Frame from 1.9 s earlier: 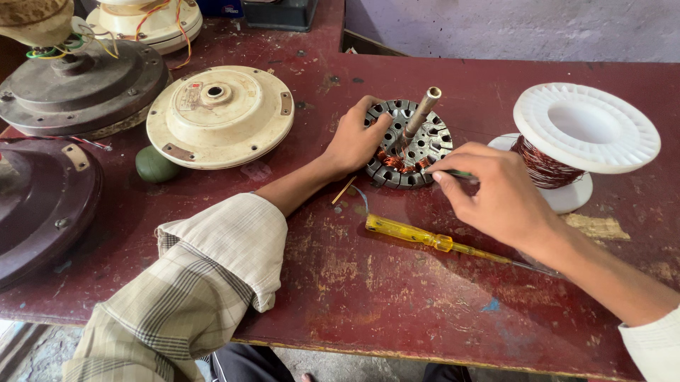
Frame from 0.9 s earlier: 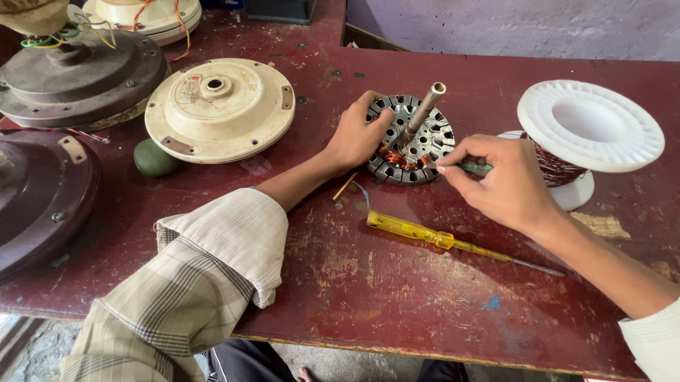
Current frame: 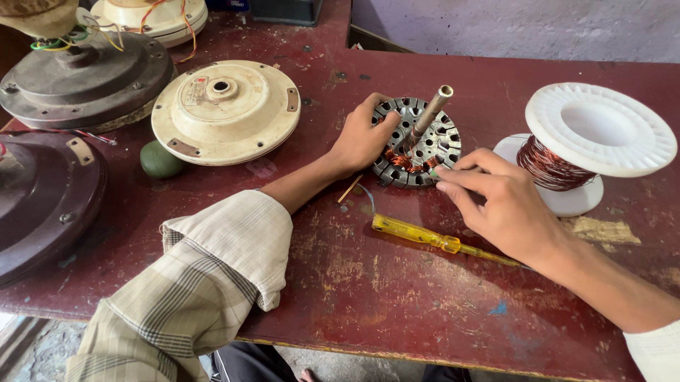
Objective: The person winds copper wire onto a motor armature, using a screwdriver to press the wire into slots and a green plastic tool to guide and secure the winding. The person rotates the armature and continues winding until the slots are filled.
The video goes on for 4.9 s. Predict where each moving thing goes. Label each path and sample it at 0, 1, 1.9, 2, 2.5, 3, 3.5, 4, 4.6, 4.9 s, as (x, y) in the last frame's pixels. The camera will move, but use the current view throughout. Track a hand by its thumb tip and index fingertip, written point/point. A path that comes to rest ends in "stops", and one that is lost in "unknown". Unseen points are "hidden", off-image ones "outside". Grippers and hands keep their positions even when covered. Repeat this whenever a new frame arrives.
flat green plastic tool: (465, 180) hidden (468, 184) (469, 185) (468, 184) (467, 185) (475, 173) (472, 170) (443, 172) (440, 169)
right hand: (444, 190)/(437, 177) (448, 192)/(434, 178) (450, 184)/(438, 175) (448, 184)/(436, 175) (442, 181)/(438, 174) (443, 184)/(437, 177) (456, 177)/(454, 156) (470, 174)/(466, 161) (467, 185)/(450, 183) (468, 182)/(448, 176)

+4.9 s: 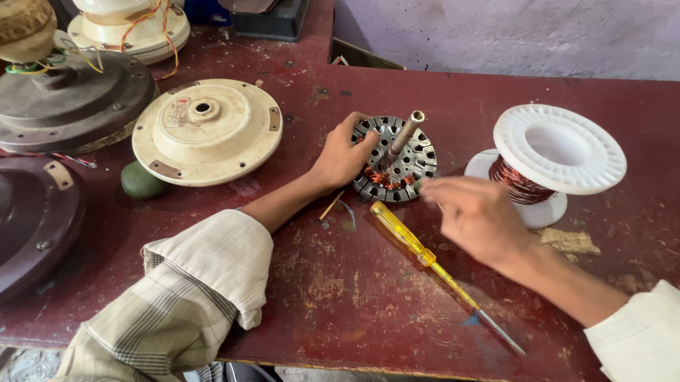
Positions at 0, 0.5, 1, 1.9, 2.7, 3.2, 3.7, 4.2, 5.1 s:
flat green plastic tool: (421, 186) (418, 191) (410, 201) (428, 183) (430, 179) (430, 173) (436, 166) (427, 144) (430, 154)
right hand: (447, 198)/(428, 193) (442, 201)/(425, 202) (446, 202)/(428, 202) (458, 191)/(438, 188) (451, 186)/(435, 182) (452, 188)/(436, 180) (457, 177)/(440, 169) (450, 174)/(433, 156) (450, 174)/(432, 156)

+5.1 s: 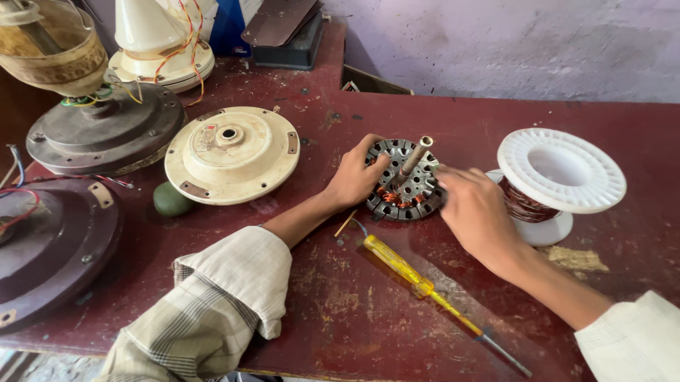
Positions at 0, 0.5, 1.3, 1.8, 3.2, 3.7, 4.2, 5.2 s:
flat green plastic tool: (437, 170) (435, 165) (445, 184) (400, 237) (422, 209) (431, 206) (439, 216) (459, 239)
left hand: (386, 155)/(382, 141) (385, 156)/(382, 142) (389, 153)/(385, 140) (388, 154)/(383, 141) (384, 154)/(382, 143) (384, 154)/(380, 143) (384, 150)/(381, 141) (389, 173)/(373, 133)
right hand: (456, 189)/(438, 172) (455, 195)/(438, 174) (465, 206)/(443, 183) (433, 253)/(406, 238) (465, 222)/(428, 216) (471, 224)/(430, 213) (459, 237)/(446, 225) (461, 180)/(458, 158)

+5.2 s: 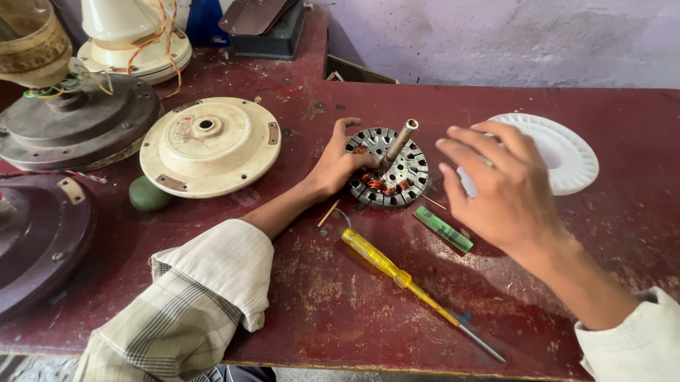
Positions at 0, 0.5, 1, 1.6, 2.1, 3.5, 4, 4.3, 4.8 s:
round metal motor armature with shaft: (386, 167) (384, 162) (384, 159) (386, 159) (401, 146) (432, 168) (414, 171) (420, 160) (420, 159)
left hand: (372, 164)/(356, 124) (376, 149)/(350, 128) (374, 143)/(357, 127) (370, 160)/(359, 125) (417, 154)/(370, 87) (417, 195)/(417, 109) (380, 190)/(389, 169) (397, 167)/(399, 141) (382, 178)/(419, 130)
right hand: (442, 169)/(438, 147) (448, 160)/(445, 126) (416, 187)/(419, 146) (403, 200)/(406, 170) (407, 182)/(419, 159) (452, 182)/(458, 146) (441, 175)/(458, 146) (441, 175)/(464, 158) (449, 169)/(468, 155)

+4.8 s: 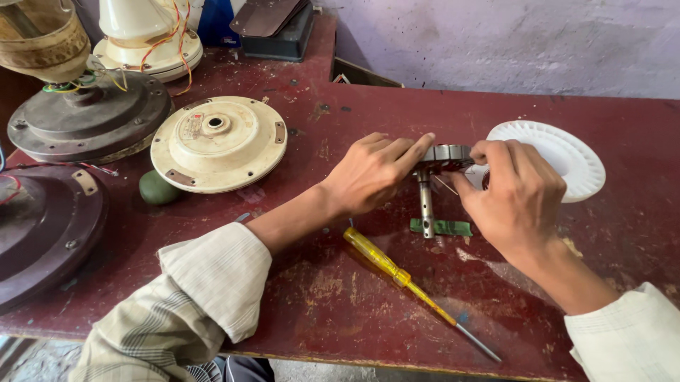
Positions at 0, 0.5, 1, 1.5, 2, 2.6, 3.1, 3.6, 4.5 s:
round metal motor armature with shaft: (427, 161) (431, 161) (432, 162) (429, 165) (432, 164) (434, 163) (434, 164) (408, 142) (422, 132)
thin copper wire strand: (446, 186) (442, 179) (451, 184) (450, 183) (431, 188) (429, 185) (422, 202) (419, 196) (421, 211)
left hand: (388, 178)/(427, 132) (409, 177)/(425, 138) (400, 178)/(429, 143) (407, 176)/(422, 148) (412, 184)/(410, 158) (415, 181)/(416, 156) (413, 182)/(404, 165) (388, 160)/(387, 141) (446, 122)/(432, 129)
right hand: (455, 172)/(474, 159) (439, 192)/(456, 193) (456, 169)/(447, 174) (462, 172)/(450, 153) (432, 200)/(431, 185) (442, 188)/(434, 185) (429, 241)/(435, 248) (430, 220)/(430, 219) (420, 159)/(410, 169)

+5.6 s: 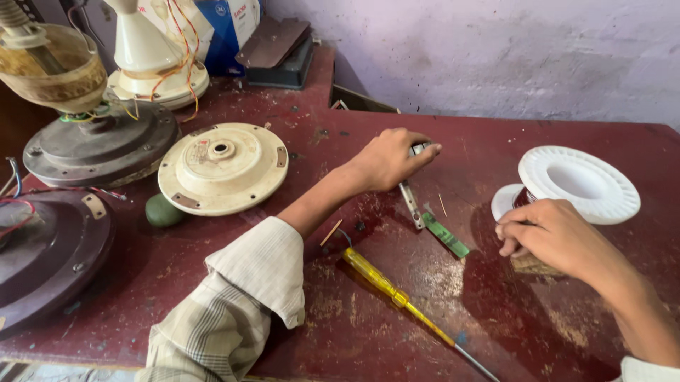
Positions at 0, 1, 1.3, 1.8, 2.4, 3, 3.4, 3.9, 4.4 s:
round metal motor armature with shaft: (412, 159) (411, 160) (406, 160) (415, 163) (407, 160) (399, 167) (403, 165) stops
white spool of copper wire: (563, 199) (581, 201) stops
thin copper wire strand: hidden hidden hidden hidden hidden hidden (401, 211) (426, 238) (428, 238)
left hand: (437, 149)/(427, 149) (435, 146)/(423, 150) (434, 149)/(424, 152) (427, 125)/(419, 129) (396, 174)/(393, 149) (407, 177)/(399, 147) (405, 180)/(400, 150) (393, 184)/(399, 150) (402, 177)/(404, 143)
right hand: (505, 228)/(503, 236) (428, 174)/(421, 175) (463, 199)/(453, 203) (489, 237)/(490, 180) (414, 169)/(427, 172) (407, 149)/(395, 138) (419, 226)/(427, 233) (429, 213)/(431, 206) (417, 175)/(411, 180)

